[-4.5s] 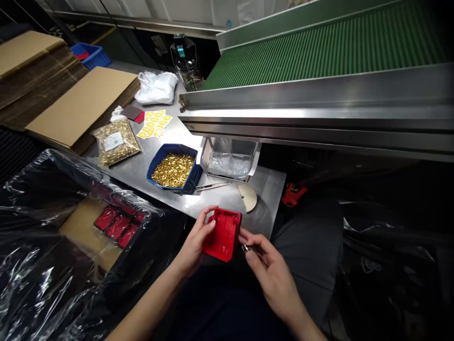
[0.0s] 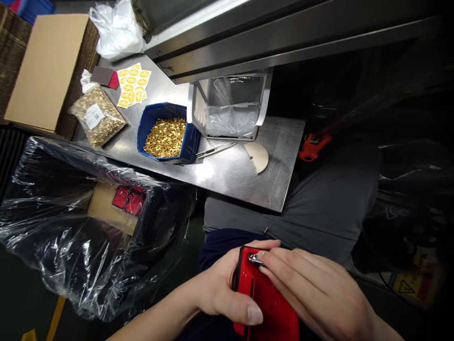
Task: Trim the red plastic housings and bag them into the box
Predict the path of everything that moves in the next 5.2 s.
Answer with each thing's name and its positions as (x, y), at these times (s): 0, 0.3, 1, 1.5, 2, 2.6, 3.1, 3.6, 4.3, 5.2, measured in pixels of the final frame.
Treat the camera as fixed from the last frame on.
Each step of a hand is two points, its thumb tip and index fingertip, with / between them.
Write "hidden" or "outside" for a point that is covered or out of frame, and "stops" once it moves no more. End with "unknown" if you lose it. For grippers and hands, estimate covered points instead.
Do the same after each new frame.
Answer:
red plastic housing with black rim: (264, 296) (264, 292) (234, 248) (223, 231) (229, 203) (222, 173) (217, 178) (192, 248) (200, 244) (232, 188)
small metal clippers: (257, 259) (277, 258) (265, 190) stops
orange air blow gun: (313, 147) (313, 147) (313, 147) (313, 147) (313, 147) (306, 151) (322, 166) (318, 185) (306, 233) (308, 152)
left hand: (262, 324)/(277, 245) (260, 318)/(278, 245) (218, 240)/(240, 209) (203, 219)/(234, 203) (235, 219)/(222, 177) (220, 190)/(202, 151) (212, 193)/(204, 164) (169, 246)/(197, 212) (196, 264)/(209, 222) (222, 172)/(225, 172)
right hand: (286, 287)/(267, 267) (284, 264)/(274, 253) (266, 195)/(266, 190) (262, 189)/(265, 182) (277, 204)/(275, 200) (304, 149)/(305, 141) (335, 164)/(307, 155) unknown

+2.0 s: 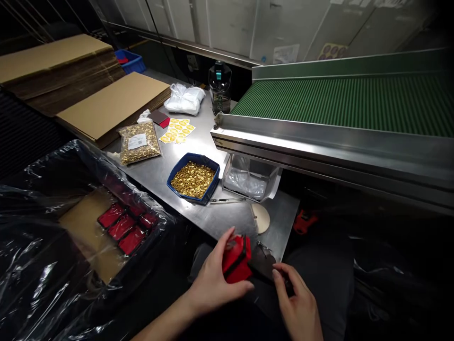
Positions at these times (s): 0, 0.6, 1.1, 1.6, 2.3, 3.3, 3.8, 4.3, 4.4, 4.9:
red plastic housing with black rim: (237, 260) (233, 226) (228, 230) (187, 303) (198, 301) (238, 243) (240, 238) (236, 240) stops
orange air blow gun: (304, 222) (299, 223) (313, 243) (311, 263) (305, 312) (301, 225) (305, 224) stops
left hand: (245, 279)/(235, 232) (227, 242)/(223, 203) (223, 244)/(221, 214) (173, 293)/(199, 260) (195, 325)/(210, 274) (236, 226)/(234, 225) (230, 229)/(228, 220) (218, 240)/(219, 229) (215, 244)/(219, 238) (221, 201)/(228, 191)
right hand: (277, 273)/(275, 267) (298, 222)/(299, 215) (323, 246)/(301, 230) unknown

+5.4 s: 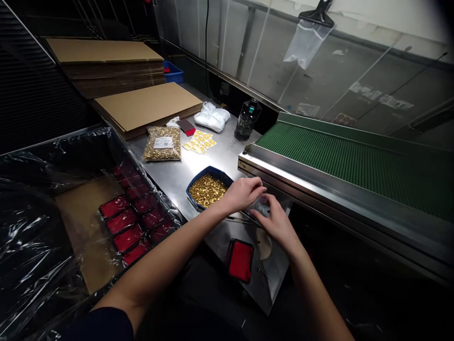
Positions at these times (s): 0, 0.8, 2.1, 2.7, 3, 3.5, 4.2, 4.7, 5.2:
red plastic housing with black rim: (240, 260) (240, 260) (240, 260) (238, 269) (257, 287) (221, 302) (233, 304) (243, 299) (263, 283)
small clear plastic bag: (260, 205) (250, 200) (233, 233) (205, 278) (216, 283) (219, 278) (224, 278) (236, 274) (254, 269)
left hand: (265, 190)/(262, 193) (260, 226)/(261, 219) (219, 240)/(214, 250) (193, 274)/(186, 276) (208, 277)/(196, 290) (205, 282)/(207, 287) (219, 286)/(211, 295) (230, 291)/(227, 295) (242, 301)/(239, 306)
right hand: (258, 208)/(260, 199) (265, 196)/(262, 201) (248, 231)/(248, 231) (240, 270)/(247, 251) (258, 302)/(265, 285) (230, 327)/(229, 308) (232, 320)/(240, 311) (239, 311)/(248, 304) (256, 295)/(264, 290)

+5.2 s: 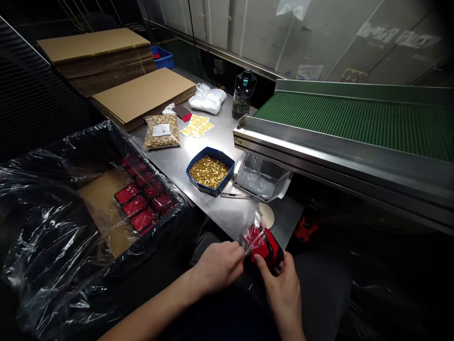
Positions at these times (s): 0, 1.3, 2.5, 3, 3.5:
red plastic housing with black rim: (263, 246) (256, 244) (248, 286) (233, 285) (218, 292)
small clear plastic bag: (254, 235) (255, 243) (248, 285) (234, 284) (215, 290)
left hand: (243, 260)/(240, 264) (263, 275)/(267, 273) (233, 330)/(264, 298) (228, 315)/(232, 275) (201, 297)/(216, 256)
right hand: (256, 256)/(265, 253) (264, 247)/(261, 234) (268, 276)/(258, 256) (245, 271)/(244, 286) (232, 289)/(221, 269)

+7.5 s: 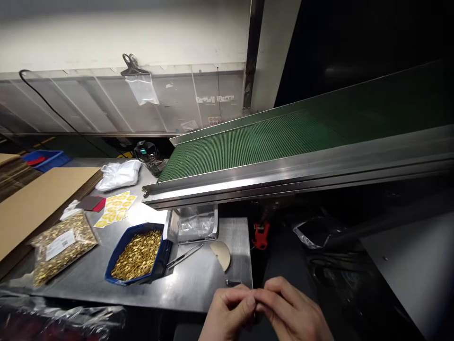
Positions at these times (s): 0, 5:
left hand: (255, 297)/(262, 317) outside

